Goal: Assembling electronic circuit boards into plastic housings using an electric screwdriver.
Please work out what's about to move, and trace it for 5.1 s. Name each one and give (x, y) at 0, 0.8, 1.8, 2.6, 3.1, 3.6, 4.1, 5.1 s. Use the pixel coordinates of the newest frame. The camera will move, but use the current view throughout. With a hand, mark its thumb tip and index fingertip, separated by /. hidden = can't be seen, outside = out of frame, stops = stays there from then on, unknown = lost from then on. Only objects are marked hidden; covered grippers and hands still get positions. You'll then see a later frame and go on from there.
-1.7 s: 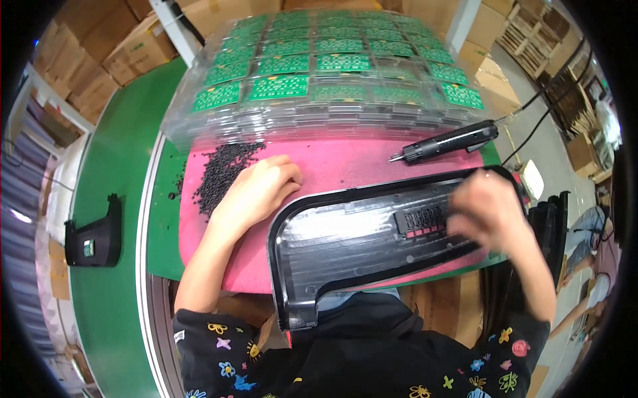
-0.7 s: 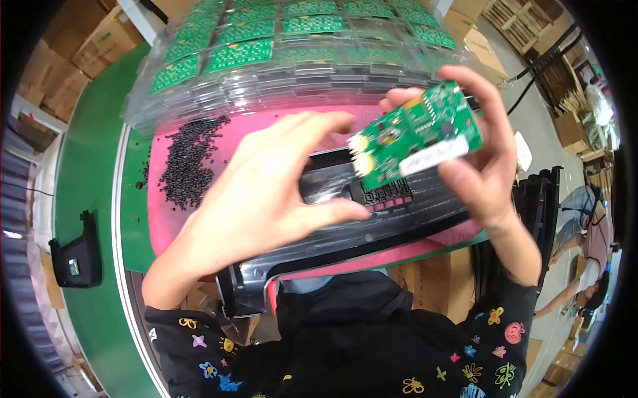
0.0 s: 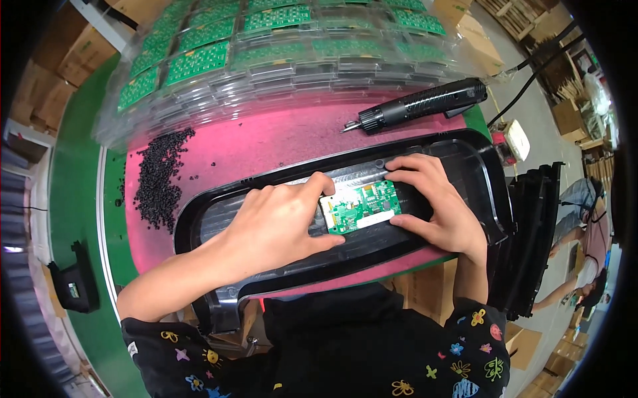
black electric screwdriver: (421, 104) (421, 104) (409, 70) (466, 155) (453, 172) (446, 167) (491, 149) (481, 155)
left hand: (333, 238)/(326, 192) (312, 211)/(303, 169) (181, 170)/(185, 158) (309, 171)/(307, 156) (316, 185)/(318, 169) (300, 194)/(309, 178) (314, 231)/(314, 214) (318, 232)/(310, 222)
right hand: (399, 221)/(394, 177) (401, 220)/(398, 172) (422, 48)/(407, 29) (562, 145)/(530, 102) (555, 185)/(529, 127) (541, 165)/(500, 117) (530, 139)/(480, 112) (518, 163)/(472, 124)

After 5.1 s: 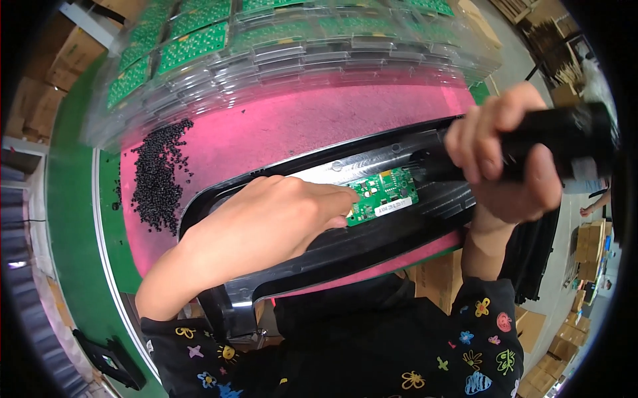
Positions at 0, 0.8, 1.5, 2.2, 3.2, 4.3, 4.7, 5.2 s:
black electric screwdriver: (518, 147) (487, 208) (459, 166) (464, 173) (489, 220) (489, 214) (539, 196) (519, 174)
left hand: (338, 226)/(328, 215) (345, 211)/(343, 199) (333, 213)/(331, 194) (332, 195)/(324, 183) (337, 162)/(326, 152) (352, 207)/(350, 193) (347, 219)/(339, 151) (308, 163)/(314, 133)
right hand: (556, 160)/(510, 114) (580, 256)/(573, 194) (526, 175)/(462, 116) (570, 182)/(507, 121) (491, 287)/(460, 184) (576, 297)/(580, 213) (567, 247)/(544, 166) (538, 211)/(510, 148)

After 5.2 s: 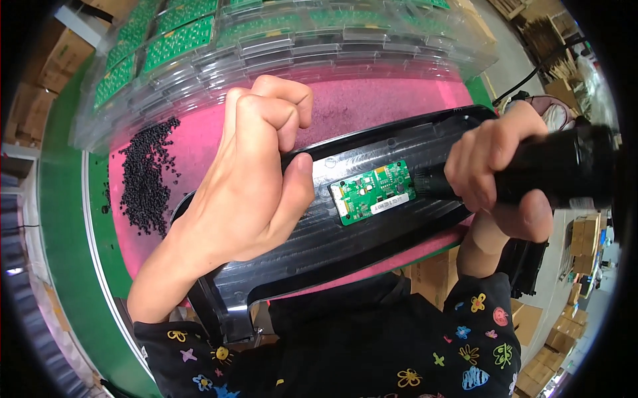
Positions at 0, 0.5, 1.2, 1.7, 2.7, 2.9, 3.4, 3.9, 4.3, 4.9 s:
black plastic housing: (324, 214) (324, 214) (324, 214) (324, 214) (324, 214) (324, 214) (319, 219) (319, 209) hidden (67, 275)
green circuit board: (372, 192) (372, 192) (372, 192) (372, 192) (372, 192) (372, 192) (372, 192) (372, 192) (17, 244) (62, 323)
black electric screwdriver: (518, 171) (485, 204) (482, 212) (484, 214) (523, 178) (518, 174) (506, 141) (446, 77) (462, 106) (462, 106)
left hand: (294, 164)/(298, 132) (344, 234)/(350, 203) (334, 221)/(340, 206) (335, 218)/(340, 204) (325, 205)/(337, 176) (326, 204)/(338, 175) (304, 178)/(310, 149) (226, 198)/(207, 191) (72, 327)/(65, 320) (64, 319)/(63, 309)
right hand: (540, 211)/(509, 144) (582, 229)/(561, 179) (574, 251)/(564, 194) (566, 269)/(562, 211) (568, 204)/(529, 147) (560, 201)/(520, 149) (563, 116)/(527, 99) (514, 84)/(528, 64) (570, 218)/(597, 226) (523, 214)/(530, 206)

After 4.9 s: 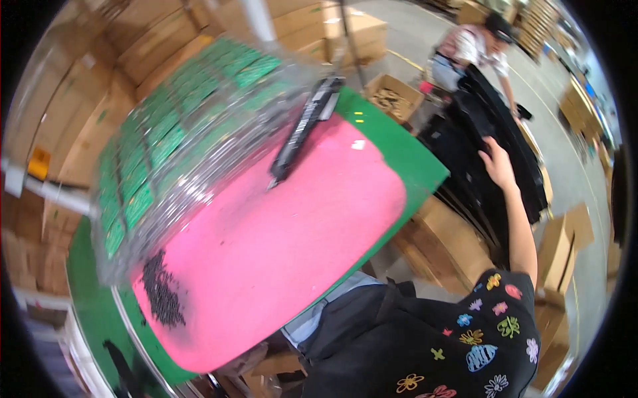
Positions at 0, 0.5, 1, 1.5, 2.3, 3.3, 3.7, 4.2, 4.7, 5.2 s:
black plastic housing: (125, 370) outside stops
green circuit board: (117, 380) outside stops
black electric screwdriver: (305, 129) (305, 129) (305, 129) (305, 129) (305, 129) (305, 129) (305, 129) (291, 107) (240, 136) (246, 180)
black plastic housing: (493, 134) (403, 127) (291, 238) (286, 245) (290, 265) (290, 265) (262, 265) (251, 273) stops
green circuit board: (167, 146) (167, 146) (167, 146) (153, 140) (226, 216) (273, 239) (253, 241) stops
left hand: outside/(125, 395) (137, 357)/(107, 325) (212, 263)/(204, 248) (203, 270)/(197, 259) (226, 268)/(197, 222) (263, 274)/(244, 246) (177, 250)/(169, 241) (169, 271)/(167, 260) (166, 257)/(164, 249) (203, 238)/(203, 235)
right hand: (479, 151)/(482, 139) (433, 181)/(401, 168) (202, 181)/(171, 175) (176, 135)/(145, 119) (247, 228)/(232, 150) (307, 234)/(280, 205) (312, 169)/(298, 130) (296, 83)/(304, 69) (216, 101)/(209, 105) (249, 124)/(226, 119)

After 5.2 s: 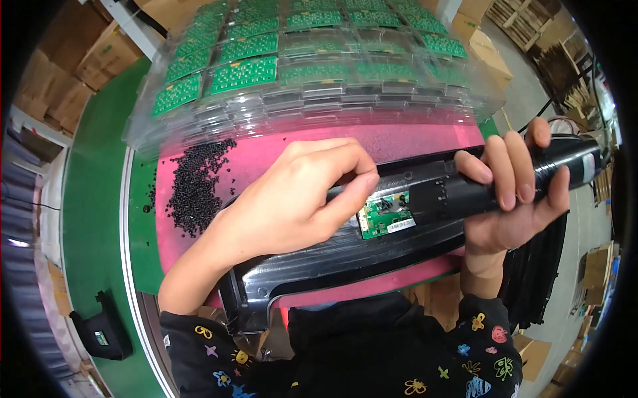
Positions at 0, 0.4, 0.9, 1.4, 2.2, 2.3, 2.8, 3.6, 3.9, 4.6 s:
black electric screwdriver: (498, 182) (494, 196) (483, 187) (505, 159) (500, 165) (500, 198) (484, 228) (455, 185) (448, 186) (446, 171)
left hand: (369, 188)/(365, 183) (376, 219)/(373, 204) (360, 219)/(367, 199) (358, 235)/(362, 222) (356, 232)/(352, 223) (364, 231)/(361, 221) (373, 222)/(377, 213) (344, 197)/(342, 191) stops
right hand: (567, 170)/(549, 136) (574, 198)/(559, 154) (547, 222)/(535, 152) (505, 156)/(494, 128) (490, 167)/(476, 130) (531, 207)/(519, 157) (561, 285)/(572, 209) (444, 198)/(434, 141) (444, 200)/(434, 142) (422, 185)/(417, 140)

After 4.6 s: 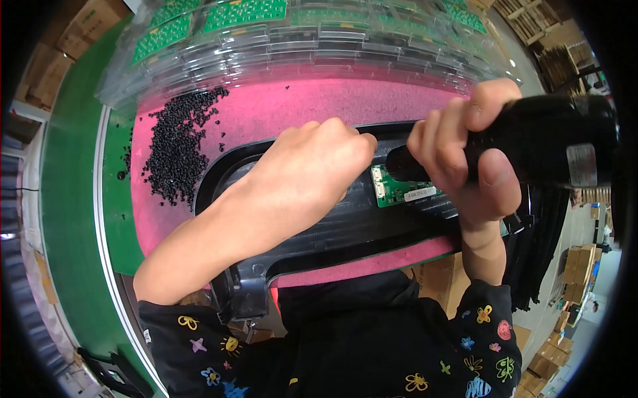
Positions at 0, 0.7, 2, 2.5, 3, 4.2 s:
black electric screwdriver: (508, 144) (517, 178) (517, 202) (512, 193) (517, 208) (518, 173)
left hand: (353, 164)/(351, 156) (386, 173)/(382, 160) (383, 149)/(366, 145) (379, 161)/(371, 143) (379, 150)/(369, 136) (375, 172)/(369, 157)
right hand: (492, 155)/(476, 103) (590, 203)/(579, 149) (493, 242)/(488, 158) (486, 242)/(461, 143) (478, 256)/(451, 168) (577, 197)/(553, 133)

